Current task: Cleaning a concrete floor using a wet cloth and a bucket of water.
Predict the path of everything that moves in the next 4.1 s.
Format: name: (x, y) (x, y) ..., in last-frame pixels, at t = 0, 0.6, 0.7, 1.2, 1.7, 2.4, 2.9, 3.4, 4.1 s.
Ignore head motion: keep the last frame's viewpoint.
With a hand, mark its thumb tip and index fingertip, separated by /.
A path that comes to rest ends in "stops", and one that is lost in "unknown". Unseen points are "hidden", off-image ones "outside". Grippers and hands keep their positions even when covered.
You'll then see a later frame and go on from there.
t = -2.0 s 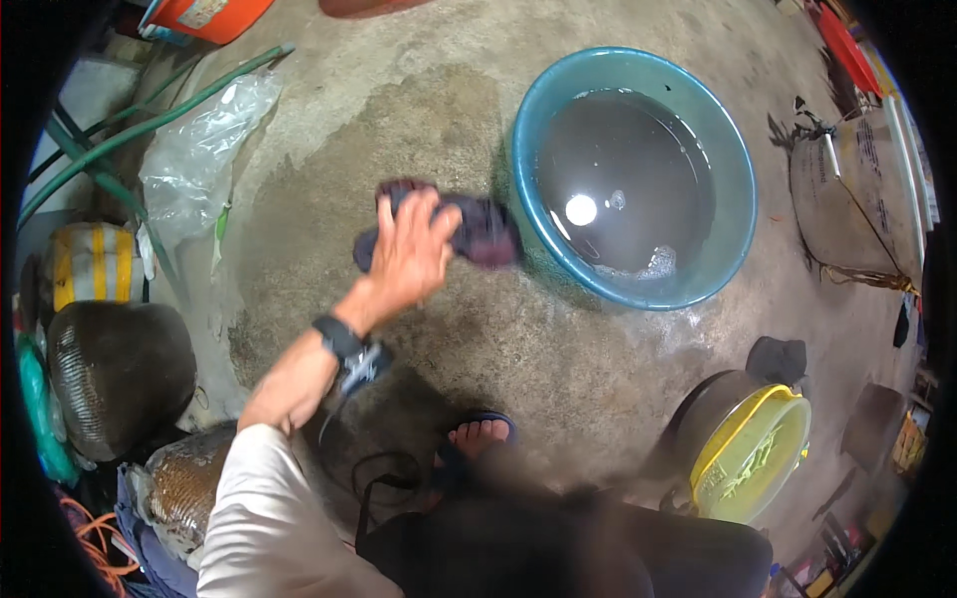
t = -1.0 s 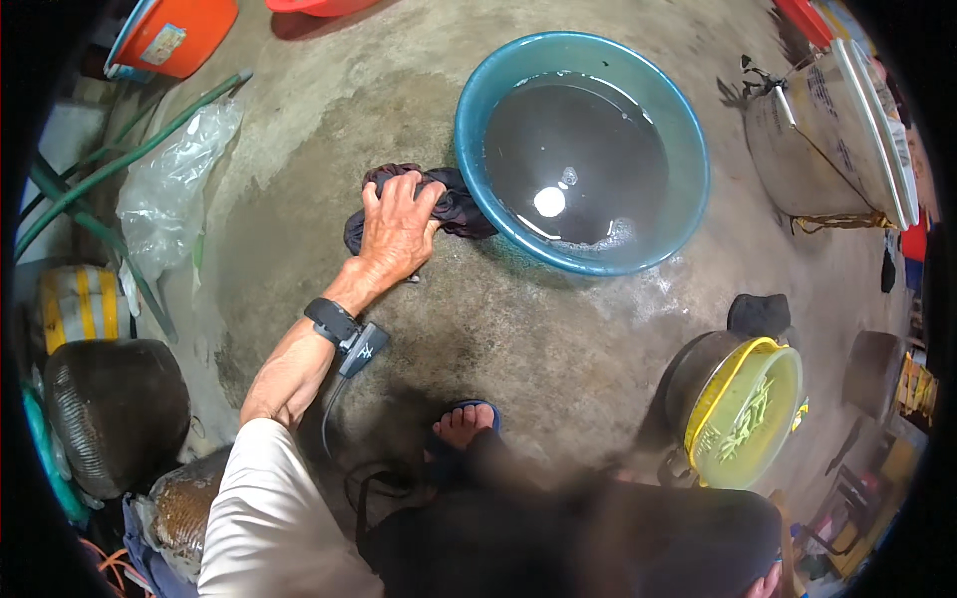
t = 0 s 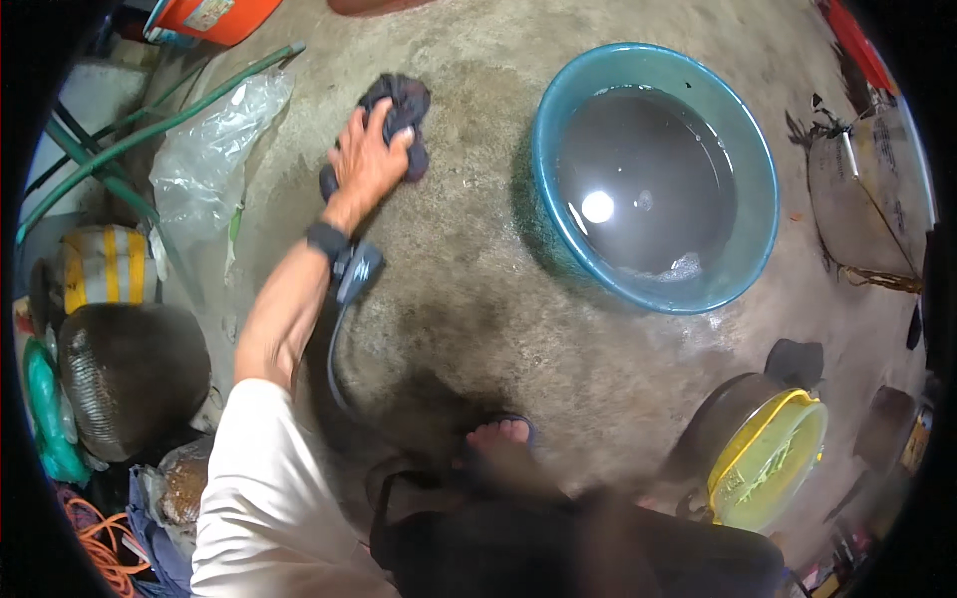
dark purple wet cloth: (381, 135) (390, 325) (387, 302) (343, 127) (380, 374) (497, 277) (641, 309) (382, 184) (384, 187)
left hand: (406, 137)/(384, 103) (415, 367)/(395, 326) (406, 332)/(388, 293) (357, 129)/(338, 107) (388, 397)/(377, 369) (528, 305)/(533, 265) (652, 349)/(670, 320) (388, 198)/(380, 165) (393, 209)/(381, 175)
right hand: (476, 441)/(491, 421) (473, 434)/(486, 419) (474, 433)/(486, 419) (476, 432)/(489, 423) (488, 451)/(501, 435) outside outside outside (814, 505)/(832, 461)

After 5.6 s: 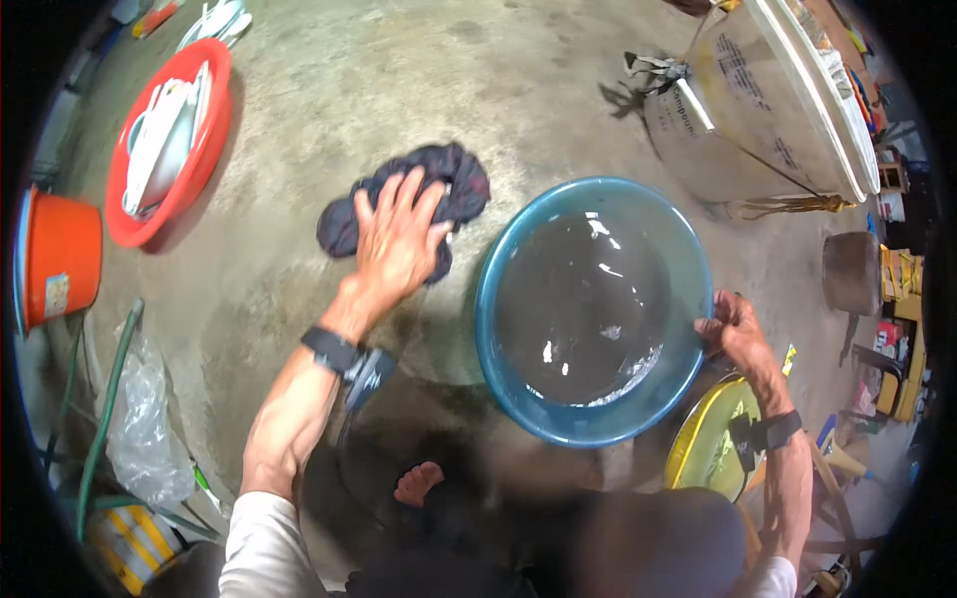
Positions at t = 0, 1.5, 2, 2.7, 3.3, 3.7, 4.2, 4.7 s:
dark purple wet cloth: (408, 205) (451, 120) (215, 360) (358, 138) (221, 296) (262, 391) (352, 154) (230, 335)
large white bucket with rags: (758, 108) (758, 108) (758, 108) (758, 108) (758, 108) (758, 108) (814, 142) (765, 108)
left hand: (439, 226)/(438, 188) (468, 128)/(466, 97) (227, 371)/(206, 352) (374, 147)/(370, 115) (234, 301)/(213, 285) (289, 397)/(261, 382) (362, 165)/(359, 131) (237, 340)/(216, 324)
right hand: (699, 324)/(699, 309) outside/(747, 548) (708, 584)/(736, 530) outside/(704, 557) (883, 249)/(902, 205) (828, 157)/(836, 140) (774, 260)/(798, 248) (757, 249)/(779, 244)

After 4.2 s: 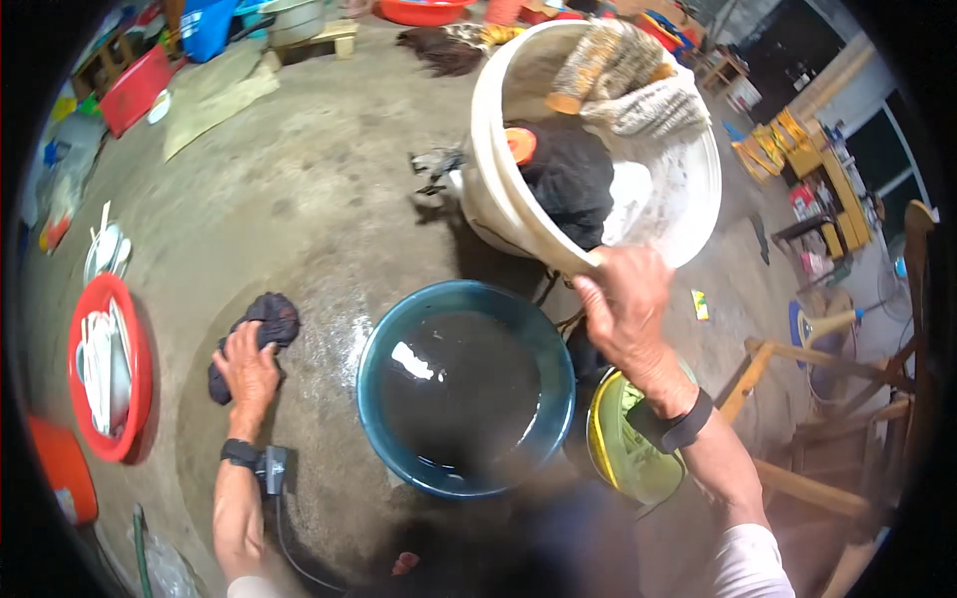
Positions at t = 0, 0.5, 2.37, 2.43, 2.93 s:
dark purple wet cloth: (256, 344) (229, 514) (246, 526) (257, 494) (240, 325)
large white bucket with rags: (588, 149) (530, 160) hidden hidden hidden
left hand: (267, 349)/(253, 323) (236, 517)/(214, 508) (237, 525)/(227, 514) (268, 498)/(248, 488) (252, 316)/(238, 298)
right hand: (582, 283)/(596, 262) (559, 287)/(572, 273) unknown

